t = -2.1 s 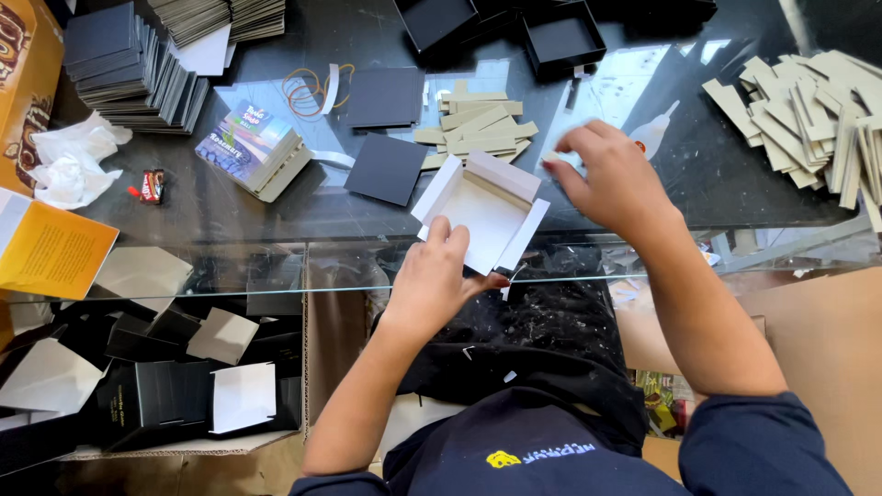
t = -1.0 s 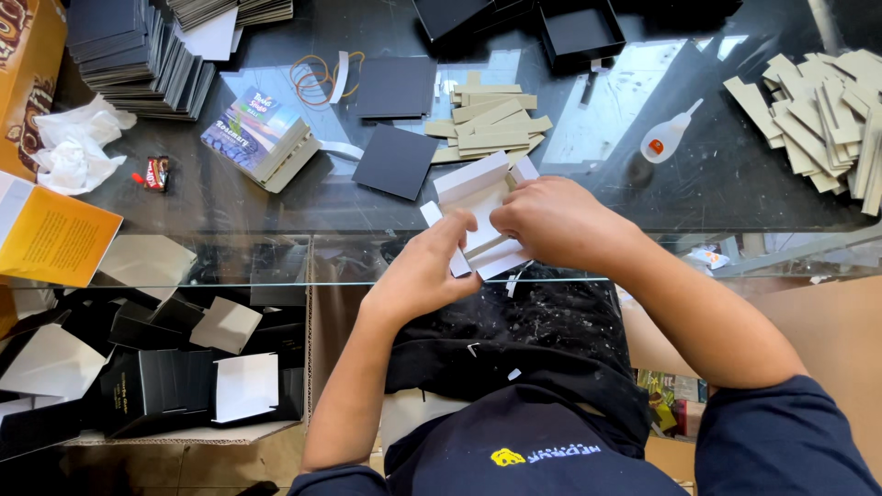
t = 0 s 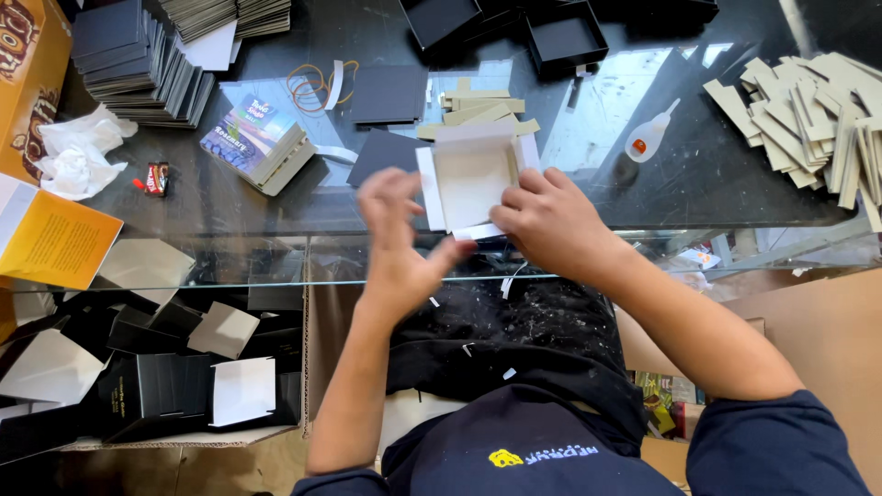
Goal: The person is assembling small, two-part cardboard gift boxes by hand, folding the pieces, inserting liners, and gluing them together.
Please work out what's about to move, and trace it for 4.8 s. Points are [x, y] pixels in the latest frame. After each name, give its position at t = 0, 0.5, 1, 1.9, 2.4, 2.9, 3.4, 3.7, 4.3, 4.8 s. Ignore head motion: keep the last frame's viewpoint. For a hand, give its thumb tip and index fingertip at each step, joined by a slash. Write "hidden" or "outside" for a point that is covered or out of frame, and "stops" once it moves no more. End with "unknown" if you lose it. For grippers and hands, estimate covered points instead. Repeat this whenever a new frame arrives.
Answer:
black and white folding cardboard box: [475, 179] [494, 200] [493, 200] [504, 202] [497, 203] [502, 209] [493, 199] [503, 193] [488, 198] [455, 238]
left hand: [469, 235]/[426, 174] [462, 242]/[440, 184] [461, 238]/[444, 183] [468, 248]/[460, 210] [457, 234]/[454, 209] [449, 242]/[453, 203] [463, 231]/[453, 199] [444, 214]/[405, 168] [482, 274]/[501, 236] [433, 308]/[426, 257]
right hand: [502, 222]/[506, 220] [483, 258]/[490, 223] [503, 249]/[503, 225] [490, 244]/[507, 226] [544, 223]/[583, 220] [533, 216]/[530, 160] [505, 215]/[522, 162] [529, 213]/[565, 118] [497, 259]/[506, 253] [496, 148]/[498, 135]

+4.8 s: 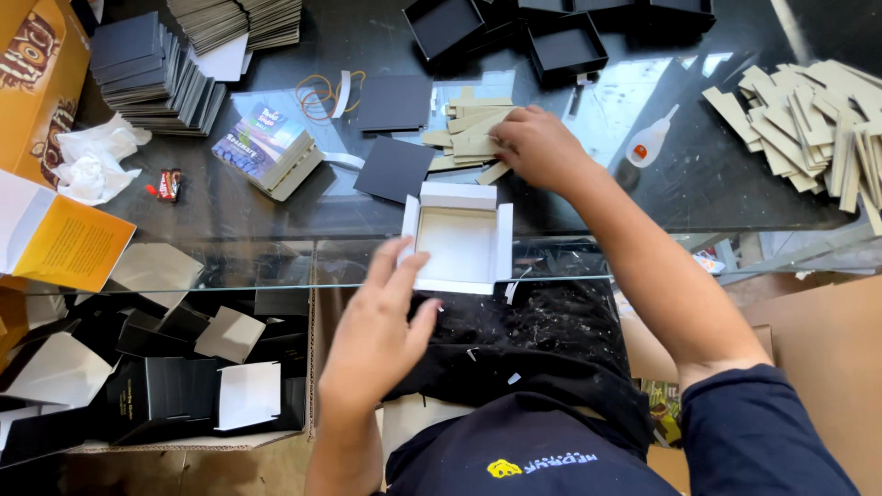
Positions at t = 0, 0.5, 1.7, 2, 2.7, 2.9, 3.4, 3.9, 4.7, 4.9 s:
black and white folding cardboard box: [456, 240] [454, 226] [462, 230] [462, 230] [472, 207] [482, 213] stops
beige cardboard liner strip: [478, 131] [489, 125] [465, 261] [466, 265] hidden hidden hidden hidden hidden hidden
left hand: [435, 308]/[428, 258] [496, 306]/[474, 267] [451, 290]/[456, 267] [452, 289]/[458, 269] [435, 246]/[421, 198] [438, 253]/[431, 212] [438, 255]/[431, 215] [443, 240]/[433, 219] [441, 240]/[437, 216] [447, 233]/[443, 218]
right hand: [497, 154]/[499, 141] [514, 147]/[516, 147] [497, 248]/[499, 256] [510, 269]/[495, 257] [472, 259]/[474, 222] [469, 264]/[484, 239] [460, 285]/[474, 245] [526, 215]/[564, 189] [502, 231]/[543, 176] [483, 270]/[487, 249]

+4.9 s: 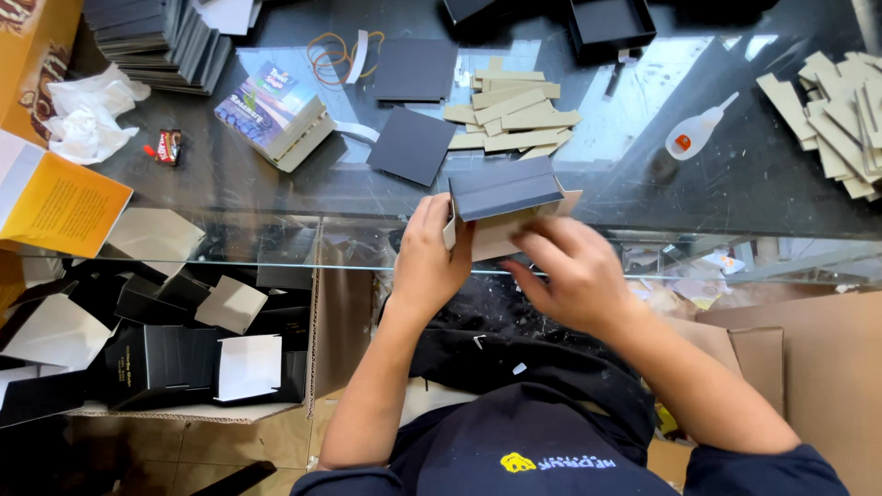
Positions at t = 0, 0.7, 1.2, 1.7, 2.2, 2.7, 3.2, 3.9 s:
black and white folding cardboard box: [509, 204] [522, 203] [520, 197] [503, 193] [492, 193] [484, 189] [486, 188] [486, 182]
left hand: [468, 218]/[464, 202] [462, 249]/[473, 204] [466, 247]/[471, 213] [479, 238]/[463, 191] [474, 243]/[480, 231] [473, 235]/[476, 236] [475, 240]/[473, 237] [492, 220]/[502, 219]
right hand: [504, 261]/[510, 239] [483, 292]/[484, 237] [490, 283]/[506, 212] [554, 230]/[541, 218] [543, 215]/[532, 219] [489, 243]/[482, 214] [487, 244]/[483, 211] [514, 233]/[519, 208]

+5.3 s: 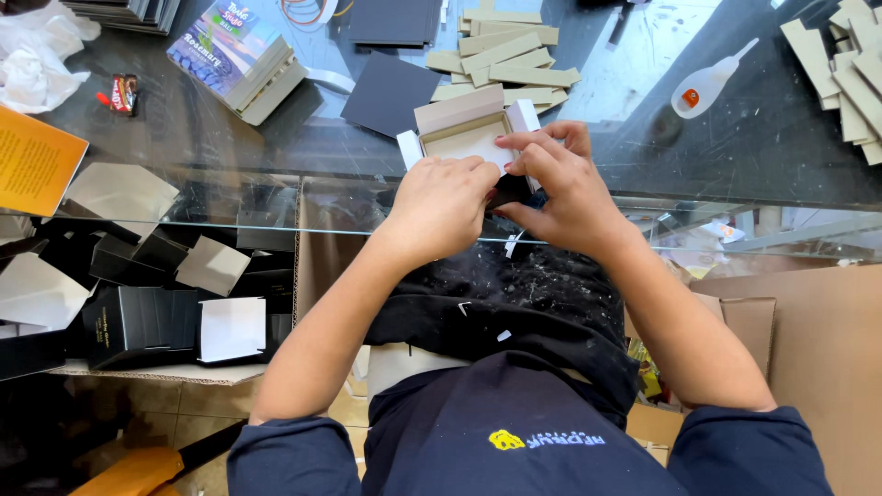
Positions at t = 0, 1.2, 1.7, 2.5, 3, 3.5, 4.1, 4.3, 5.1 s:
black and white folding cardboard box: [470, 147] [474, 145] [478, 146] [474, 148] [499, 182] [504, 174] [503, 170] stops
left hand: [479, 193]/[489, 189] [506, 179]/[515, 186] [474, 205]/[467, 185] [452, 212]/[459, 208] [482, 253]/[472, 234] [477, 241]/[463, 239] [479, 216]/[490, 200] [474, 206]/[486, 194] [477, 214]/[481, 213]
right hand: [496, 202]/[514, 177] [509, 204]/[520, 162] [515, 197]/[514, 181] [514, 197]/[519, 195] [564, 222]/[547, 205] [546, 219]/[536, 216] [538, 196]/[523, 185] [538, 190]/[525, 182] [532, 213]/[530, 214]

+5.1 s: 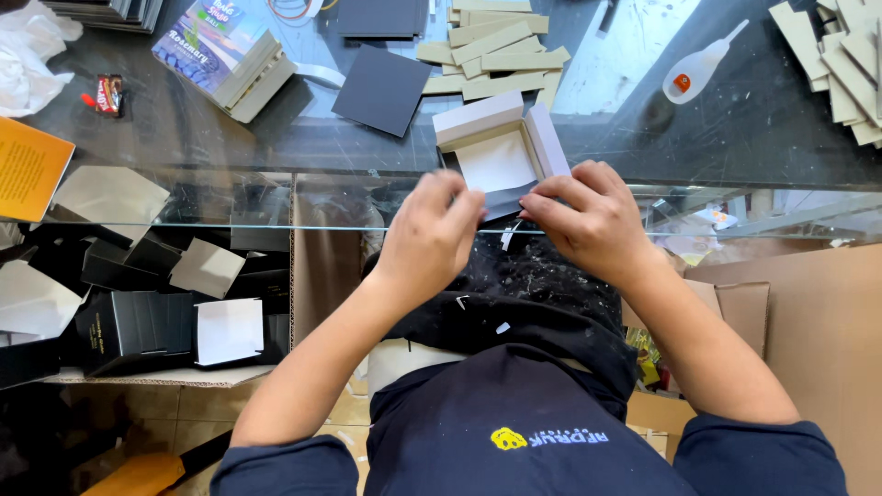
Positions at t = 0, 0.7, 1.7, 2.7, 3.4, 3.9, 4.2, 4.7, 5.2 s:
black and white folding cardboard box: [498, 158] [501, 160] [502, 179] [497, 190] [497, 189] [492, 190] [497, 185] stops
left hand: [474, 206]/[478, 205] [481, 224]/[477, 228] [503, 269]/[485, 234] [476, 226]/[484, 215] [474, 221]/[471, 232] [476, 225]/[468, 232] [477, 225]/[473, 227] [468, 225]/[475, 223] [468, 239]/[476, 236]
right hand: [529, 204]/[527, 205] [532, 208]/[526, 206] [524, 267]/[518, 226] [535, 199]/[517, 195] [481, 246]/[484, 205] [510, 238]/[516, 207] [528, 220]/[532, 209] stops

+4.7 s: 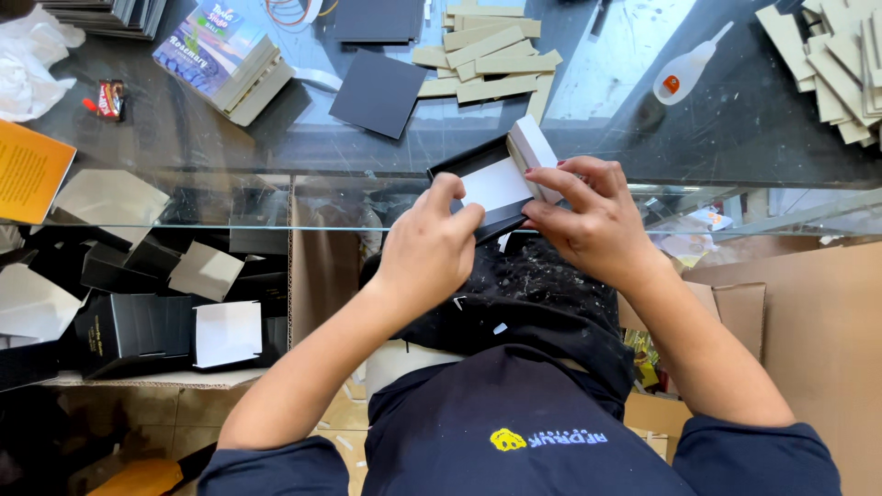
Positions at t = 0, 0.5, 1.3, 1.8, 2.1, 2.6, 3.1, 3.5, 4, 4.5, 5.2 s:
left hand: [465, 223]/[472, 222] [466, 238]/[474, 235] [497, 252]/[474, 233] [484, 237]/[460, 242] [476, 226]/[469, 220] [469, 218]/[470, 210] [470, 220]/[462, 224] [472, 222]/[463, 227] [492, 210]/[490, 211] [503, 214]/[487, 225] [503, 215]/[493, 223]
right hand: [525, 213]/[529, 211] [520, 213]/[533, 211] [529, 261]/[526, 210] [533, 216]/[531, 211] [524, 198]/[527, 203] [512, 195]/[518, 187] [472, 243]/[476, 191] [471, 239]/[472, 199] [503, 234]/[510, 183] [506, 231]/[508, 173] [522, 221]/[511, 166]

